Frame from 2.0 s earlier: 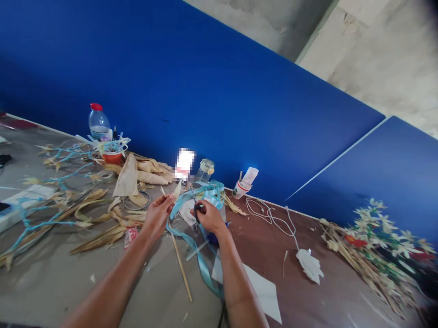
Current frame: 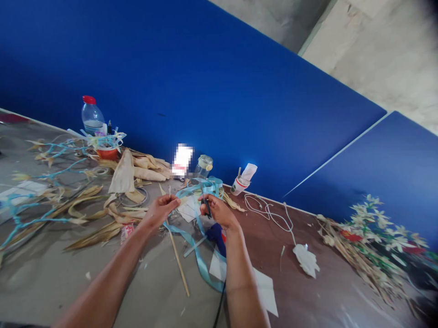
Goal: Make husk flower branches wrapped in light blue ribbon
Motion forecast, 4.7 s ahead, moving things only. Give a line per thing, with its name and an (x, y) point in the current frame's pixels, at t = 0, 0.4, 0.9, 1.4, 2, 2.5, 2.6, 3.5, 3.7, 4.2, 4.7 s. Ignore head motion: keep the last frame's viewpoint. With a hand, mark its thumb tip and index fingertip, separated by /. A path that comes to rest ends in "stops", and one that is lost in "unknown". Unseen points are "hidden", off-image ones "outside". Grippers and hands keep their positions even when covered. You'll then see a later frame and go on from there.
black-handled scissors: (206, 201) (200, 197) (202, 196) (202, 194) (192, 202) (184, 215) (193, 209) (200, 204) (200, 204) (186, 217) (183, 218)
small pale corn husk piece: (186, 200) (189, 199) (185, 200) (187, 198) (176, 192) (177, 192) (179, 194) (190, 208) (189, 203) (178, 193) (178, 195)
left hand: (183, 201)/(179, 207) (188, 205)/(182, 211) (181, 197)/(177, 201) (184, 200)/(185, 206) (177, 194)/(174, 197) (178, 196)/(175, 200) (181, 197)/(177, 201) (190, 207)/(185, 212) (190, 207)/(185, 211) (177, 196)/(175, 199) (180, 197)/(177, 202)
right hand: (199, 207)/(198, 201) (191, 203)/(195, 194) (194, 200)/(198, 192) (194, 196)/(200, 189) (185, 205)/(188, 195) (178, 218)/(178, 209) (184, 212)/(189, 201) (191, 209)/(196, 199) (191, 209)/(196, 199) (179, 222)/(179, 213) (177, 222)/(174, 217)

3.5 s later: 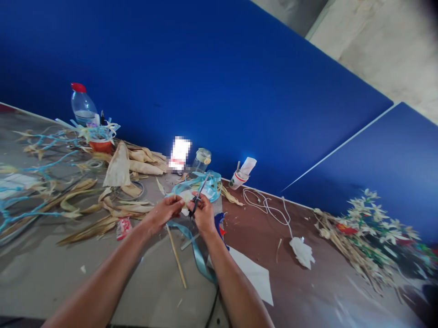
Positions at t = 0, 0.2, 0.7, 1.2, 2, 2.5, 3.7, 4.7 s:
black-handled scissors: (197, 198) (197, 198) (183, 211) (180, 212) (179, 212) (179, 213) (199, 202) (204, 203)
small pale corn husk piece: (187, 202) (186, 197) (174, 187) (174, 189) (174, 189) (174, 189) (186, 207) (187, 200)
left hand: (187, 201)/(182, 206) (187, 201)/(181, 205) (173, 190)/(172, 193) (176, 191)/(174, 196) (176, 192)/(173, 197) (175, 192)/(173, 198) (187, 213)/(181, 215) (185, 198)/(182, 201)
right hand: (188, 203)/(193, 194) (188, 203)/(193, 193) (175, 216)/(176, 208) (173, 217)/(171, 211) (173, 216)/(171, 213) (173, 218)/(172, 214) (189, 204)/(195, 198) (196, 201)/(202, 196)

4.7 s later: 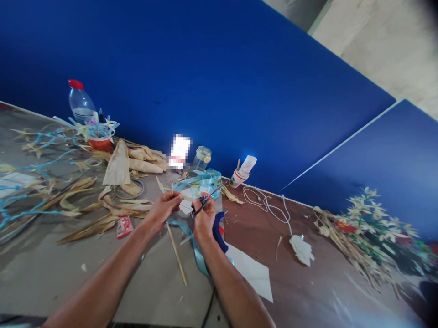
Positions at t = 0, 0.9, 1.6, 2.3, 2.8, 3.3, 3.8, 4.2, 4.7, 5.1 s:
black-handled scissors: (204, 201) (184, 209) (182, 211) (181, 212) (180, 213) (180, 215) (189, 207) (201, 204) stops
small pale corn husk piece: (188, 199) (169, 191) (171, 194) (170, 195) (169, 195) (167, 194) (168, 192) (184, 197) (186, 198) (175, 193)
left hand: (186, 196)/(182, 200) (170, 191)/(167, 192) (170, 195)/(169, 194) (168, 196)/(168, 195) (167, 196)/(165, 196) (168, 193)/(165, 194) (170, 192)/(166, 193) (182, 195)/(179, 198) (185, 196)/(181, 199) (176, 191)/(177, 192)
right hand: (196, 199)/(202, 194) (181, 217)/(177, 214) (181, 219)/(177, 218) (179, 220)/(175, 220) (175, 223)/(176, 222) (172, 225)/(176, 223) (181, 212)/(182, 212) (190, 203)/(197, 196) stops

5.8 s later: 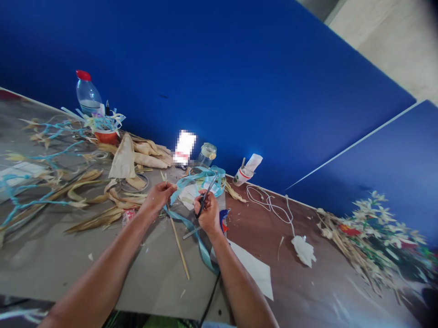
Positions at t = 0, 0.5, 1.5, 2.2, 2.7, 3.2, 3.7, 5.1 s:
black-handled scissors: (203, 200) (202, 201) (206, 198) (208, 196) (206, 198) (189, 204) stops
small pale corn husk piece: (178, 189) (188, 194) (182, 190) (193, 198) (195, 201) (186, 199) (186, 197) (186, 193)
left hand: (179, 186)/(174, 193) (188, 195)/(181, 200) (183, 188)/(180, 191) (195, 195)/(188, 200) (197, 206)/(190, 207) (189, 193)/(184, 197) stops
right hand: (194, 203)/(200, 194) (192, 204)/(198, 194) (195, 200)/(199, 192) (198, 198)/(205, 188) (198, 199)/(206, 190) (184, 208)/(186, 198) (182, 209)/(183, 201) (182, 210)/(183, 202)

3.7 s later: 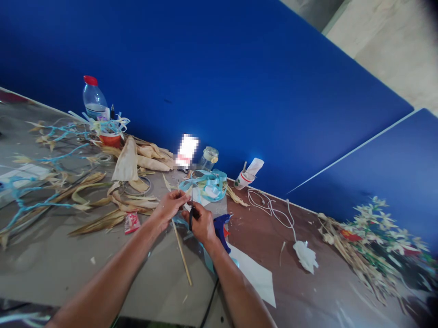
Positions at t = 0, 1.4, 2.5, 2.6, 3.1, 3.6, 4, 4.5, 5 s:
small pale corn husk piece: (189, 200) (189, 197) (188, 196) (187, 196) (188, 195) (190, 198) (193, 194) (197, 194) (198, 194)
left hand: (192, 197)/(186, 202) (192, 196)/(187, 201) (190, 194)/(184, 200) (190, 194)/(185, 199) (191, 196)/(188, 200) (191, 197)/(189, 201) (191, 199)/(193, 200) stops
right hand: (185, 213)/(186, 205) (185, 213)/(186, 205) (189, 209)/(197, 199) (188, 210)/(195, 203) (192, 213)/(197, 206) (190, 206)/(187, 207) (194, 193)/(192, 196) (202, 190)/(200, 188) (203, 190)/(201, 188)

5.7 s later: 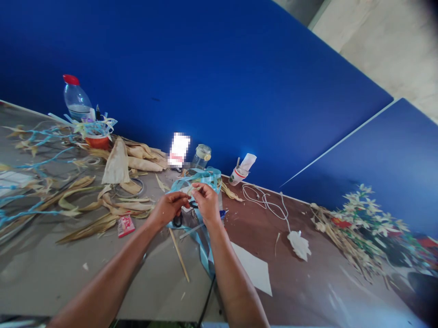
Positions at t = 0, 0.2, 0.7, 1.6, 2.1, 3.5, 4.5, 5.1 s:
small pale corn husk piece: (190, 193) (190, 193) (190, 193) (186, 194) (186, 194) (175, 188) (168, 186) (168, 185)
left hand: (190, 198)/(191, 200) (191, 199)/(190, 201) (191, 198)/(193, 199) (189, 195)/(183, 195) (188, 195)/(183, 195) (180, 190)/(174, 192) (174, 191)/(168, 192) (173, 189)/(167, 191)
right hand: (194, 190)/(193, 185) (192, 191)/(192, 187) (191, 193)/(190, 190) (187, 194)/(188, 194) (191, 194)/(191, 196) (195, 202)/(194, 198) (188, 217)/(192, 209) (193, 216)/(194, 210)

